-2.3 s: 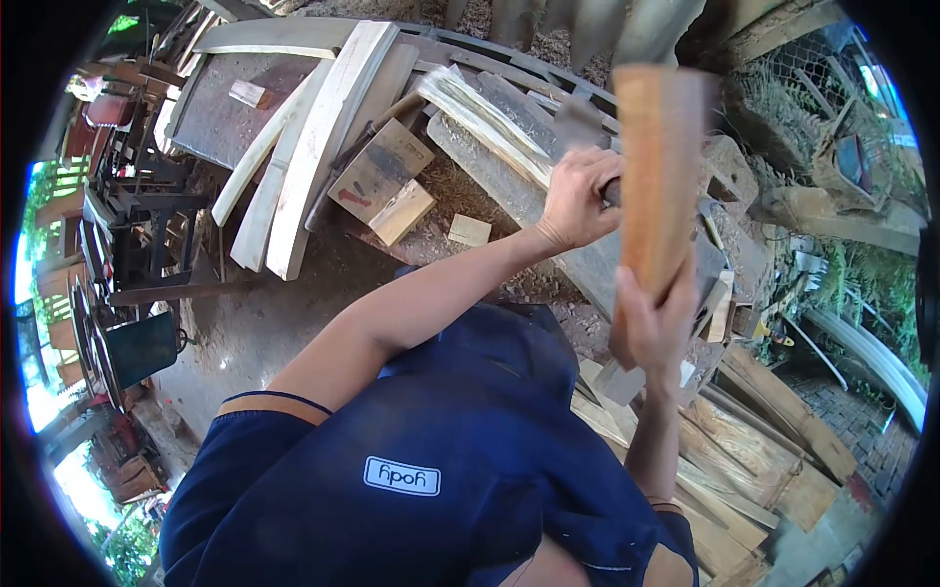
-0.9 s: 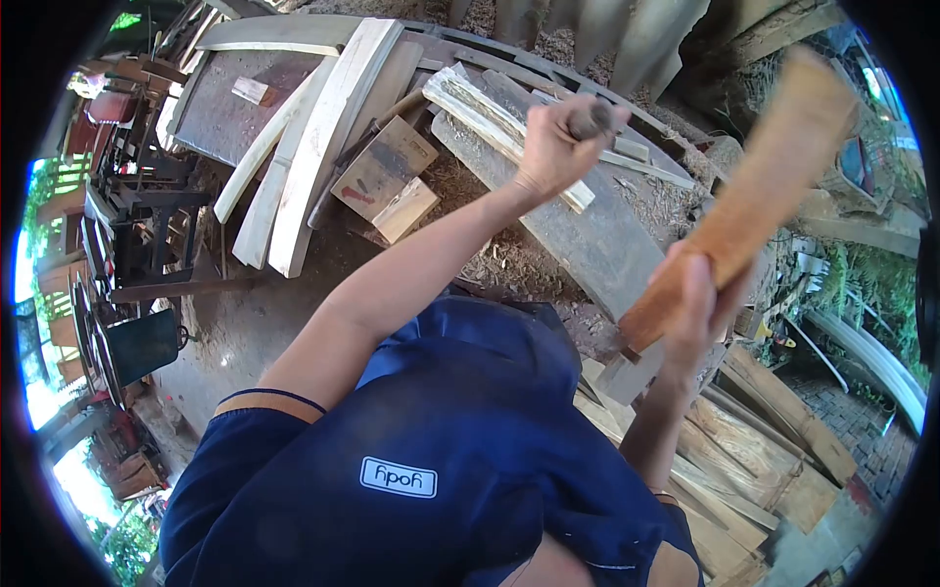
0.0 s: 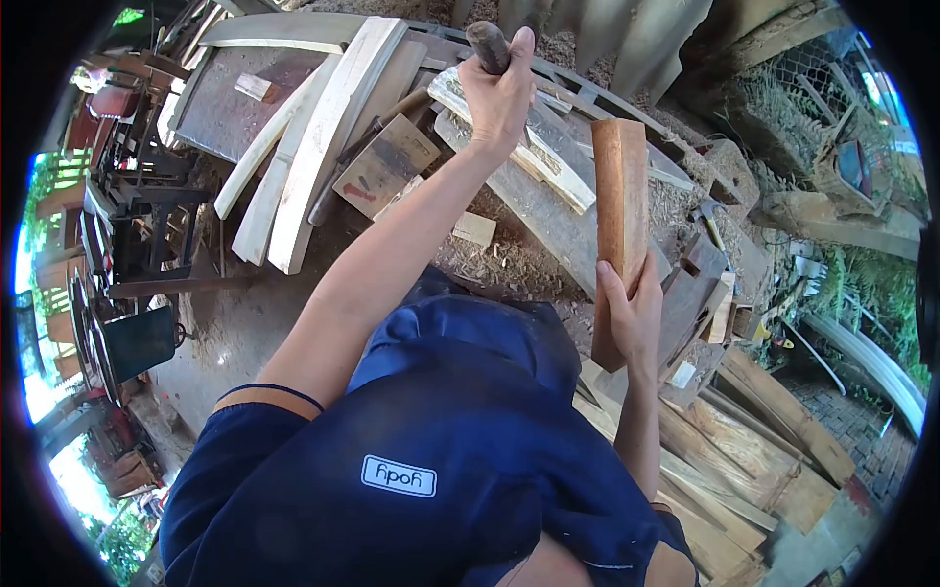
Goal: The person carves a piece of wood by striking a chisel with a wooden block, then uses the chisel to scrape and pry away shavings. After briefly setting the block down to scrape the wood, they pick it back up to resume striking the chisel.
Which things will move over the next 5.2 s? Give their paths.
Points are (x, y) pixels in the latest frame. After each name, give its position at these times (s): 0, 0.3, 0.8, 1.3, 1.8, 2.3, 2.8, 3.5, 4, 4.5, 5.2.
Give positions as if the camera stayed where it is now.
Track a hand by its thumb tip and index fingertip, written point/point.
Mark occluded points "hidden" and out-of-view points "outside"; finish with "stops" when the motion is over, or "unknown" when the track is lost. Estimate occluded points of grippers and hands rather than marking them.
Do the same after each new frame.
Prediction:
brown wooden striking block: (621, 235) (638, 238) (681, 216) (666, 231) (602, 260) (647, 237) (770, 240) (670, 229) (672, 191) (679, 205) (627, 238)
dark-handled chisel: (499, 76) (530, 90) (605, 160) (549, 104) (507, 82) (580, 125) (607, 173) (530, 86) (603, 151) (568, 117) (522, 84)
left hand: (533, 32)/(523, 74) (570, 58)/(557, 92) (638, 170)/(640, 154) (589, 75)/(581, 111) (533, 42)/(524, 74) (629, 106)/(610, 130) (631, 183)/(639, 167) (565, 52)/(549, 87) (633, 156)/(625, 145) (617, 98)/(603, 120) (554, 49)/(538, 83)
right hand: (606, 263)/(633, 250) (619, 260)/(641, 252) (661, 265)/(681, 229) (643, 260)/(667, 241) (590, 282)/(622, 274) (633, 260)/(656, 247) (681, 269)/(709, 228) (647, 259)/(668, 243) (680, 246)/(705, 206) (650, 245)/(681, 221) (612, 263)/(641, 255)

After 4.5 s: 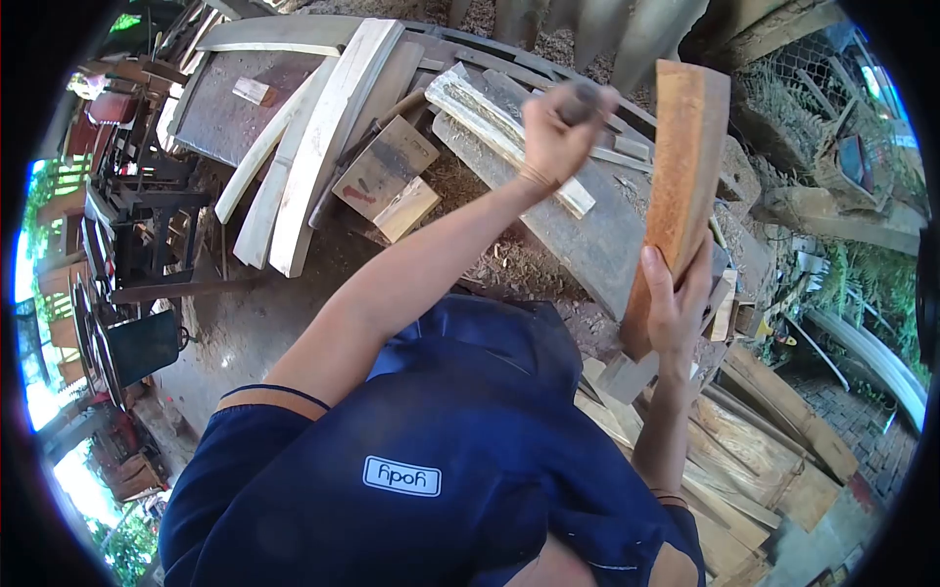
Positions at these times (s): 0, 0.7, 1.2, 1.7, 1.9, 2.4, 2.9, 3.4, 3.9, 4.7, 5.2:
brown wooden striking block: (679, 205) (627, 238) (755, 171) (695, 182) (674, 207) (663, 223) (682, 168) (689, 193) (671, 216) (686, 207) (677, 229)
dark-handled chisel: (566, 117) (518, 85) (604, 122) (602, 140) (553, 82) (542, 77) (601, 122) (575, 91) (565, 84) (603, 146) (547, 84)
left hand: (614, 98)/(601, 120) (549, 49)/(534, 84) (626, 131)/(619, 106) (628, 147)/(625, 122) (587, 75)/(569, 68) (573, 64)/(555, 57) (636, 128)/(623, 107) (610, 92)/(591, 82) (601, 81)/(581, 77) (632, 162)/(629, 140) (595, 59)/(566, 91)
right hand: (649, 246)/(680, 221) (612, 263)/(641, 255) (710, 212)/(735, 175) (674, 219)/(699, 195) (659, 236)/(684, 211) (644, 251)/(665, 234) (665, 208)/(695, 184) (667, 225)/(696, 205) (652, 242)/(675, 226) (656, 242)/(682, 220) (651, 258)/(671, 240)

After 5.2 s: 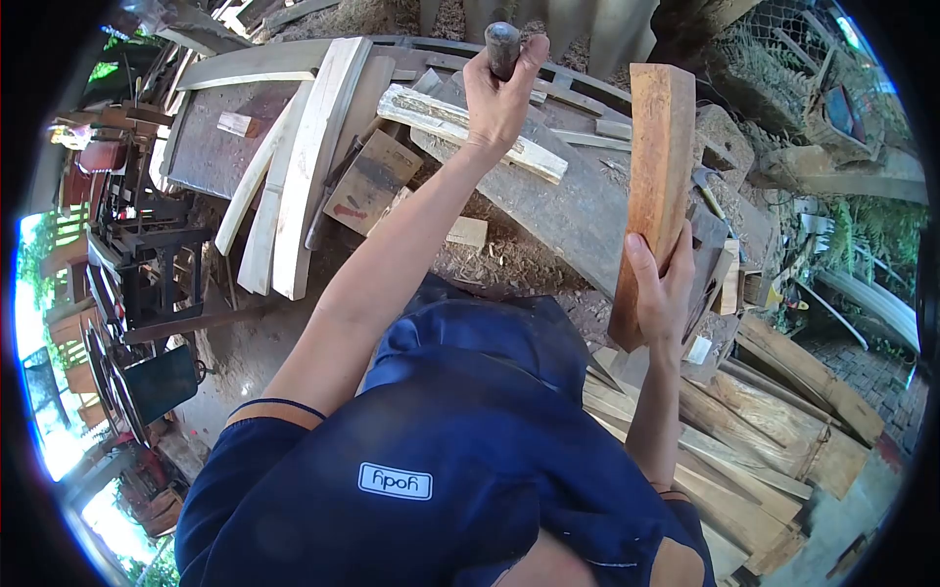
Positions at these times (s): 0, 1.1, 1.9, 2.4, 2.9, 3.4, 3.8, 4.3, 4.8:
brown wooden striking block: (658, 203) (646, 175) (660, 177) (740, 168) (627, 190) (635, 194) (632, 185) (719, 105) (620, 112)
dark-handled chisel: (502, 76) (515, 107) (520, 95) (574, 136) (457, 79) (475, 64) (474, 64) (530, 78) (541, 99)
left hand: (544, 43)/(524, 80) (551, 90)/(550, 109) (560, 62)/(547, 99) (599, 131)/(589, 126) (467, 38)/(467, 57) (501, 34)/(483, 42) (498, 36)/(484, 44) (563, 69)/(537, 61) (575, 94)/(557, 74)
right hand: (633, 236)/(655, 215) (623, 223)/(650, 197) (636, 227)/(668, 198) (673, 224)/(698, 184) (605, 230)/(645, 205) (612, 231)/(648, 212) (613, 224)/(638, 206) (709, 98)/(708, 63) (602, 140)/(643, 117)

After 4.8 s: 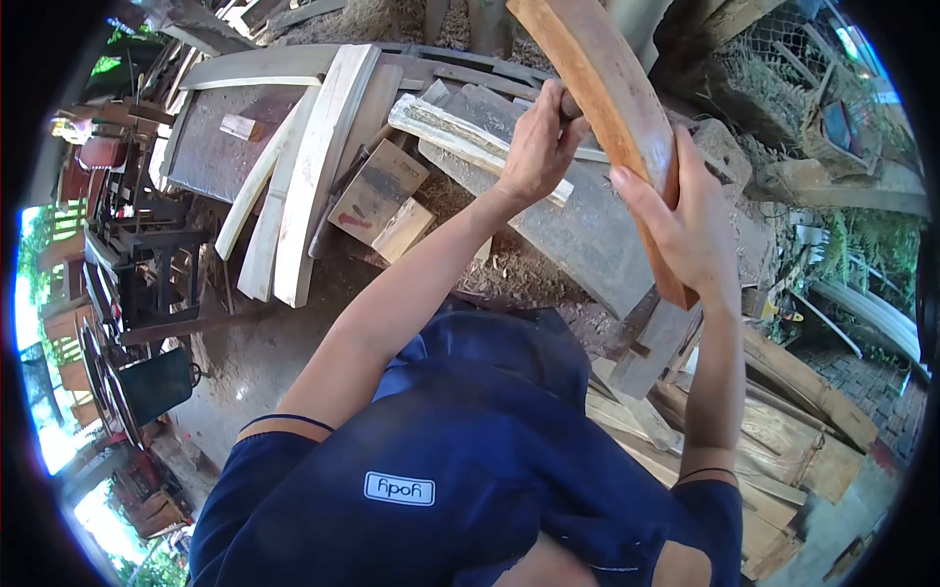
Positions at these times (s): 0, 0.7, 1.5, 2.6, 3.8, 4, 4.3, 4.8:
brown wooden striking block: (636, 139) (629, 202) (709, 144) (586, 220) (779, 231) (681, 195) (664, 207) (646, 217)
dark-handled chisel: (557, 120) (468, 68) (528, 94) (495, 72) (599, 162) (605, 175) (602, 187) (466, 176)
pale grooved wooden workpiece: (480, 145) (480, 145) (480, 145) (490, 141) (494, 183) (492, 181) (492, 181) (509, 177)
left hand: (589, 117)/(573, 96) (485, 34)/(475, 50) (562, 85)/(533, 76) (505, 26)/(505, 55) (644, 169)/(635, 154) (637, 182)/(630, 168) (628, 195)/(637, 182) (501, 193)/(503, 154)
right hand: (620, 167)/(656, 144) (616, 230)/(634, 208) (675, 134)/(690, 105) (576, 245)/(608, 241) (740, 246)/(738, 210) (684, 246)/(700, 203) (657, 262)/(683, 227) (632, 243)/(646, 229)

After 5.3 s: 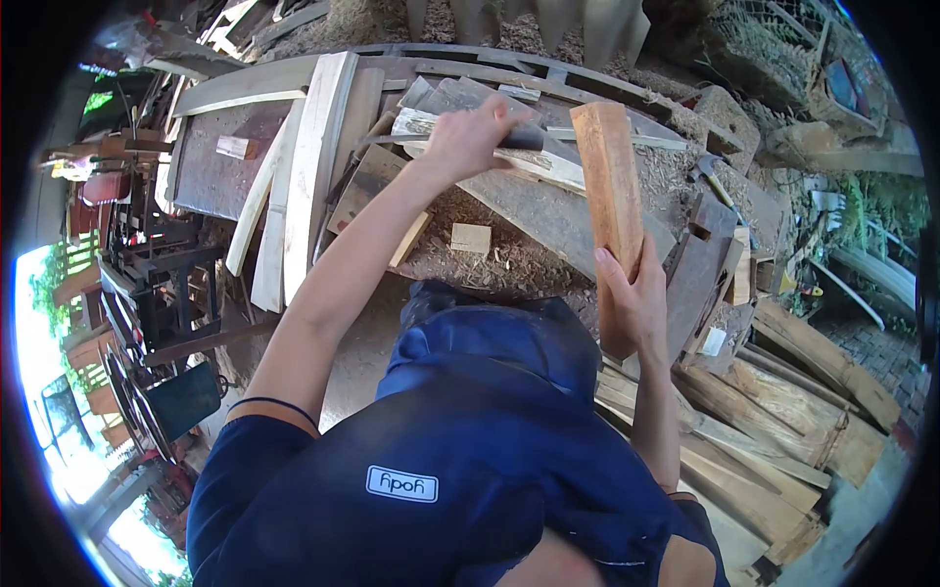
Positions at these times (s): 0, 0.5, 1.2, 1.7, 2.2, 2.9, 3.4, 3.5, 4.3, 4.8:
brown wooden striking block: (615, 220) (645, 215) (707, 188) (684, 196) (672, 209) (767, 180) (648, 181) (649, 189) (645, 146) (676, 185)
dark-handled chisel: (467, 138) (530, 88) (620, 171) (577, 138) (505, 88) (577, 143) (434, 91) (438, 89) (571, 131) (557, 116)
pale grooved wooden workpiece: (496, 150) (444, 153) stops
left hand: (509, 159)/(514, 125) (585, 62)/(554, 98) (644, 178)/(645, 164) (627, 140)/(603, 149) (550, 59)/(533, 96) (618, 144)/(590, 140) (439, 35)/(440, 69) (451, 38)/(450, 73) (611, 131)/(606, 115) (604, 113)/(601, 98)
right hand: (601, 250)/(625, 241) (627, 242)/(643, 230) (698, 259)/(717, 209) (655, 247)/(675, 217) (648, 251)/(665, 228) (692, 229)/(721, 163) (628, 225)/(659, 195) (630, 234)/(659, 203) (638, 209)/(668, 170) (650, 233)/(674, 202)

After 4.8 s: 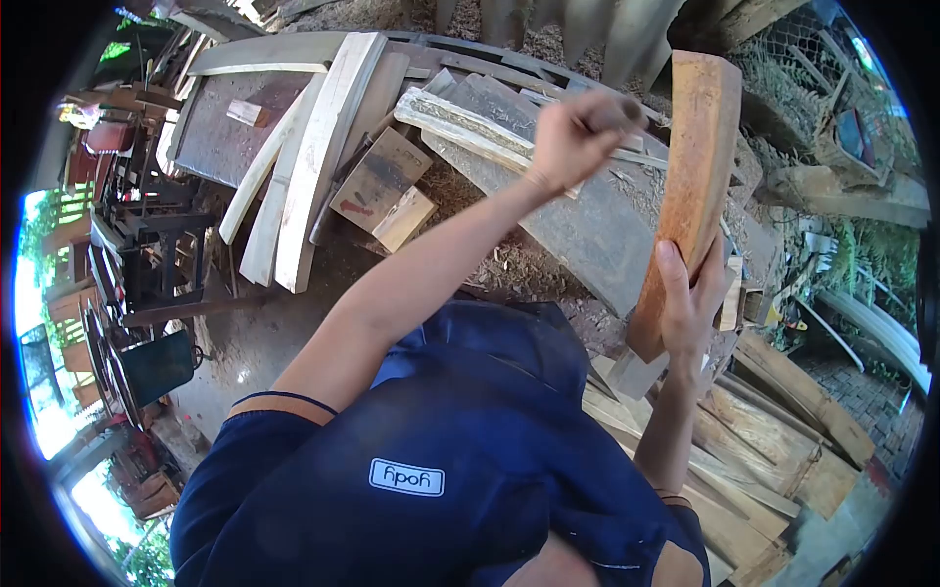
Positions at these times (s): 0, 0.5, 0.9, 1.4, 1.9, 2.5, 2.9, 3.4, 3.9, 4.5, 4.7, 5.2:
brown wooden striking block: (692, 203) (670, 209) (756, 172) (664, 169) (659, 204) (726, 191) (646, 193) (671, 209) (754, 190) (644, 174) (662, 189) (772, 203)
dark-handled chisel: (587, 123) (518, 69) (575, 109) (583, 138) (516, 81) (593, 165) (576, 161) (483, 76) (538, 104) (538, 109) (485, 69) (575, 131)
left hand: (632, 128)/(631, 113) (560, 40)/(543, 74) (627, 100)/(603, 104) (630, 137)/(618, 120) (557, 57)/(538, 82) (633, 176)/(607, 164) (625, 178)/(616, 157) (509, 28)/(497, 72) (588, 86)/(572, 108) (585, 106)/(558, 122) (524, 33)/(504, 68) (624, 118)/(600, 128)
right hand: (664, 243)/(686, 218) (645, 246)/(668, 221) (746, 184)/(756, 142) (639, 207)/(671, 185) (638, 239)/(662, 218) (678, 253)/(706, 215) (627, 253)/(663, 220) (646, 250)/(668, 226) (683, 242)/(714, 191) (612, 224)/(653, 198) (635, 230)/(666, 205) (696, 247)/(719, 199)

